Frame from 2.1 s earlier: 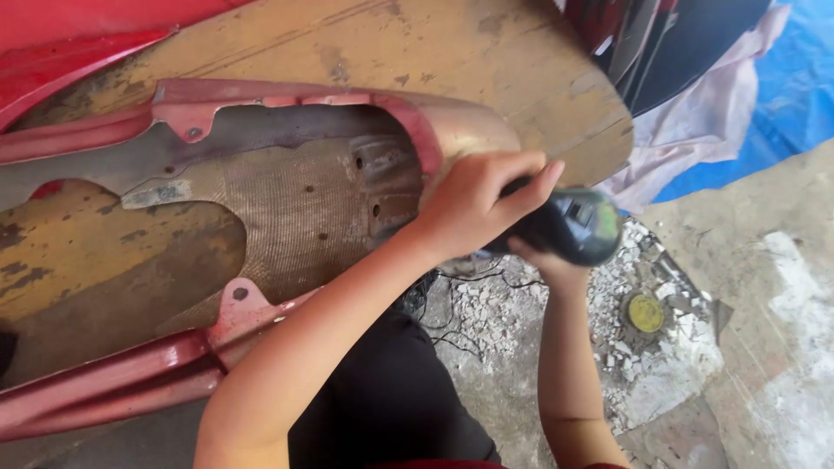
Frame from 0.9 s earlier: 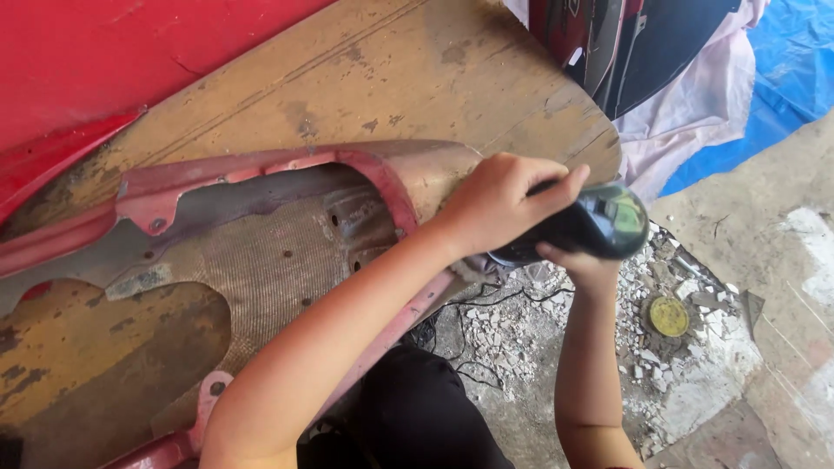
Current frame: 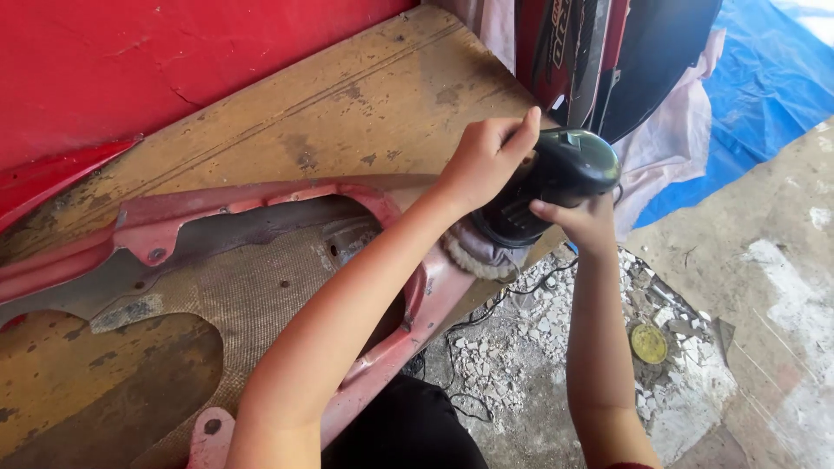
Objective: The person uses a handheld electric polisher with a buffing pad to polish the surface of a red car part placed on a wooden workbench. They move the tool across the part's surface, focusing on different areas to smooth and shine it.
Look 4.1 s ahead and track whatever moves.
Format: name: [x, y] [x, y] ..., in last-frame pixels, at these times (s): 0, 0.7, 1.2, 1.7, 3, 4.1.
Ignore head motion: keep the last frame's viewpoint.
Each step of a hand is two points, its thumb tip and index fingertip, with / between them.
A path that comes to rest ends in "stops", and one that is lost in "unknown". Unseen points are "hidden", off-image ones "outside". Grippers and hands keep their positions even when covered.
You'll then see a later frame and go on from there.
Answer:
black electric polisher with buffing pad: [532, 198] [491, 166] [461, 156] [440, 153] [388, 131] [308, 120]
left hand: [539, 114]/[535, 148] [467, 78]/[462, 120] [423, 67]/[425, 121] [393, 76]/[408, 124] [318, 53]/[340, 104] [222, 38]/[257, 84]
right hand: [535, 208]/[556, 152] [496, 173]/[512, 112] [470, 167]/[480, 97] [450, 167]/[456, 101] [379, 136]/[388, 91] [286, 114]/[301, 80]

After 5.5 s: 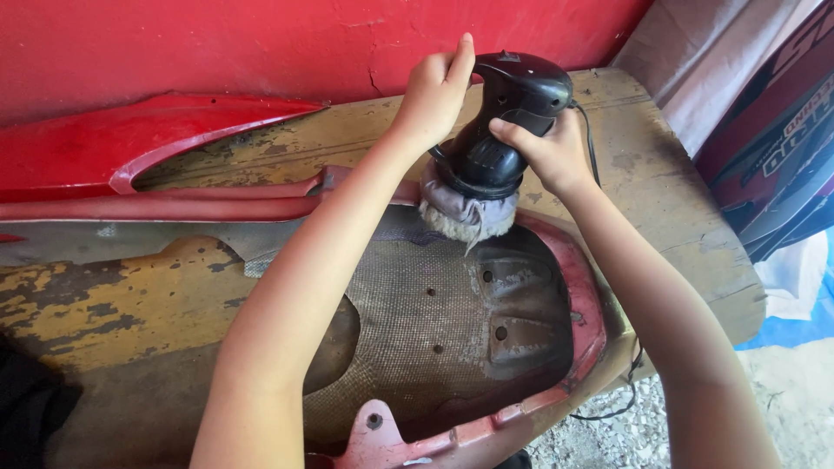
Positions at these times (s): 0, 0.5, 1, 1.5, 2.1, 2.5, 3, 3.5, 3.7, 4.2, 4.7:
black electric polisher with buffing pad: [493, 143] [477, 141] [444, 132] [415, 110] [386, 138] [359, 144] [281, 128] [255, 124] [217, 127] [237, 126] [204, 140]
left hand: [469, 39]/[460, 87] [446, 37]/[440, 88] [389, 28]/[391, 80] [367, 4]/[372, 55] [325, 42]/[332, 75] [295, 37]/[308, 76] [160, 37]/[193, 92] [138, 16]/[176, 72] [97, 16]/[148, 74] [136, 13]/[178, 64] [95, 20]/[131, 61]
right hand: [495, 127]/[507, 106] [479, 124]/[489, 101] [436, 109]/[448, 87] [409, 88]/[423, 66] [370, 112]/[384, 85] [352, 132]/[362, 92] [238, 112]/[262, 79] [214, 110]/[247, 80] [180, 109]/[210, 81] [204, 107]/[226, 78] [164, 123]/[184, 89]

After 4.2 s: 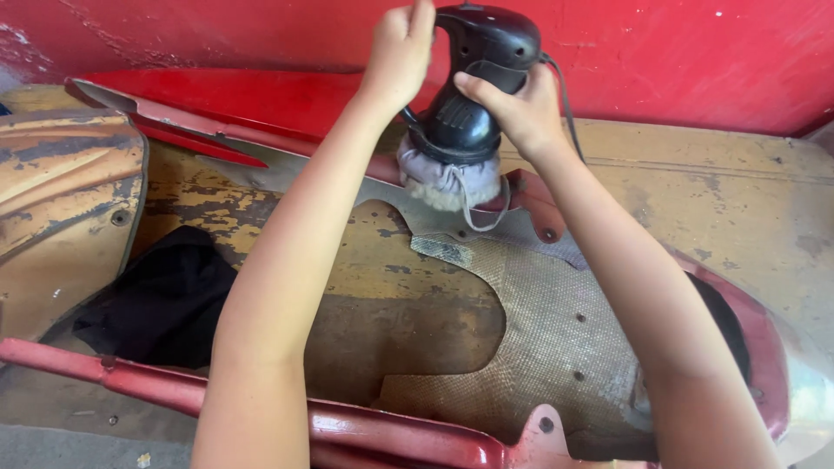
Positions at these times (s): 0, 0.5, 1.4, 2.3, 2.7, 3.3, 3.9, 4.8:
black electric polisher with buffing pad: [465, 107] [444, 113] [486, 122] [497, 131] [534, 141] [585, 151] [639, 152] [726, 186]
left hand: outside/[429, 42] outside/[402, 33] [451, 7]/[451, 58] [429, 27]/[433, 79] [477, 25]/[469, 79] [554, 39]/[538, 91] [610, 33]/[585, 85] [668, 131]/[662, 129]
right hand: [463, 85]/[481, 63] [443, 91]/[458, 66] [488, 105]/[504, 82] [495, 117]/[506, 82] [537, 134]/[555, 88] [593, 147]/[610, 111] [656, 147]/[670, 106] [744, 166]/[748, 161]

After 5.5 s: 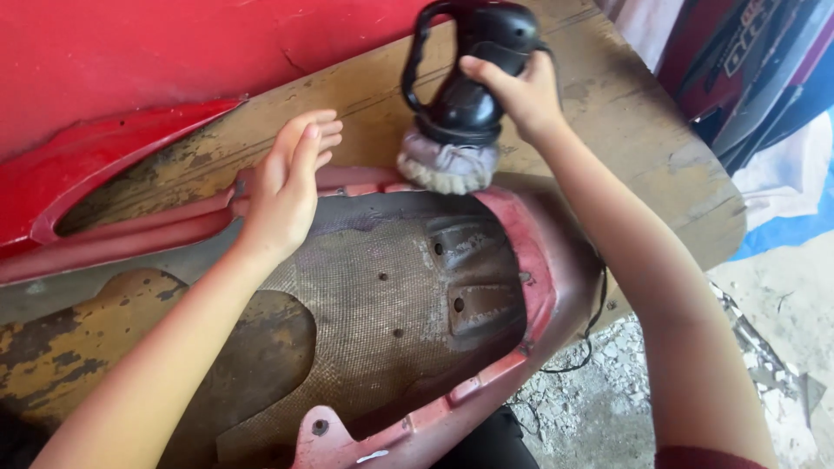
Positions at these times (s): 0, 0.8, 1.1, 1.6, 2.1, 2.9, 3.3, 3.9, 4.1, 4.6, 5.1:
black electric polisher with buffing pad: [467, 94] [521, 114] [645, 148] [616, 154] [672, 172] [689, 248] [689, 339] [649, 406] [648, 441] outside [574, 468]
left hand: [309, 129]/[333, 116] [476, 24]/[485, 63] [648, 57]/[632, 80] [606, 72]/[585, 114] [691, 95]/[673, 99] [726, 205]/[691, 214] [684, 345]/[645, 321] [625, 431]/[587, 394] outside/[595, 433] outside outside/[514, 453]
right hand: [470, 66]/[480, 49] [536, 89]/[540, 71] [668, 131]/[682, 85] [627, 146]/[651, 96] [686, 162]/[717, 116] [694, 251]/[730, 191] [659, 361]/[715, 276] [626, 426]/[694, 341] [622, 453]/[698, 376] outside/[642, 440] [551, 459]/[634, 405]

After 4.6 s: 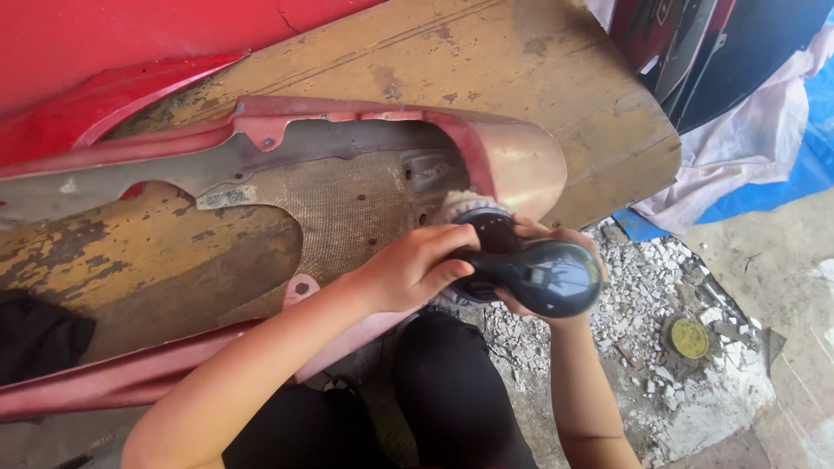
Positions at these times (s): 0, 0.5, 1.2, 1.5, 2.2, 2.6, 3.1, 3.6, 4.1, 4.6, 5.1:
black electric polisher with buffing pad: [512, 264] [504, 254] [455, 301] [380, 315] [298, 337] [300, 357] [194, 378] [149, 401] [80, 423] [57, 419] [70, 423]
left hand: [473, 270]/[471, 256] [459, 243]/[460, 237] [378, 317]/[395, 274] [309, 319]/[320, 309] [192, 352]/[239, 326] [217, 379]/[243, 349] [66, 404]/[158, 379] [11, 453]/[114, 405] outside/[56, 423] outside outside
right hand: [500, 293]/[553, 233] [496, 276]/[554, 220] [456, 318]/[512, 232] [380, 330]/[423, 256] [307, 353]/[337, 270] [310, 378]/[342, 291] [205, 419]/[193, 326] [171, 403]/[152, 352] [106, 444]/[79, 374] [111, 416]/[68, 357] [130, 414]/[95, 358]

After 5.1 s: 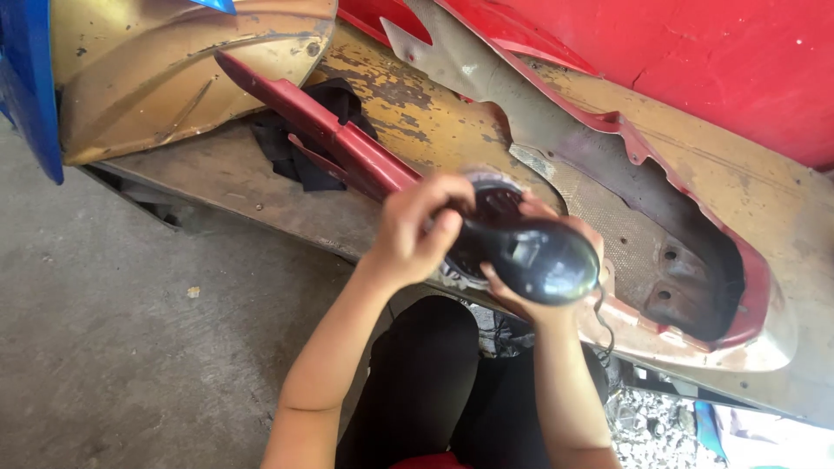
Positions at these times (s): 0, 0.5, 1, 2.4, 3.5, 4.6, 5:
black electric polisher with buffing pad: [515, 248] [725, 332] [786, 383] [647, 358] [509, 279] [403, 234] [270, 219]
faded red U-shaped body fairing: [571, 219] [561, 221] [572, 229] [627, 238] [594, 229] stops
left hand: [457, 212]/[464, 206] [460, 248]/[488, 214] [467, 298]/[492, 217] [538, 334]/[562, 247] [459, 264]/[465, 261] [295, 237]/[346, 233] [105, 269]/[202, 240]
right hand: [479, 264]/[529, 218] [757, 399]/[817, 333] [789, 411]/outside [637, 385]/[722, 357] [482, 298]/[533, 250] [456, 219]/[447, 209] [273, 227]/[262, 192]

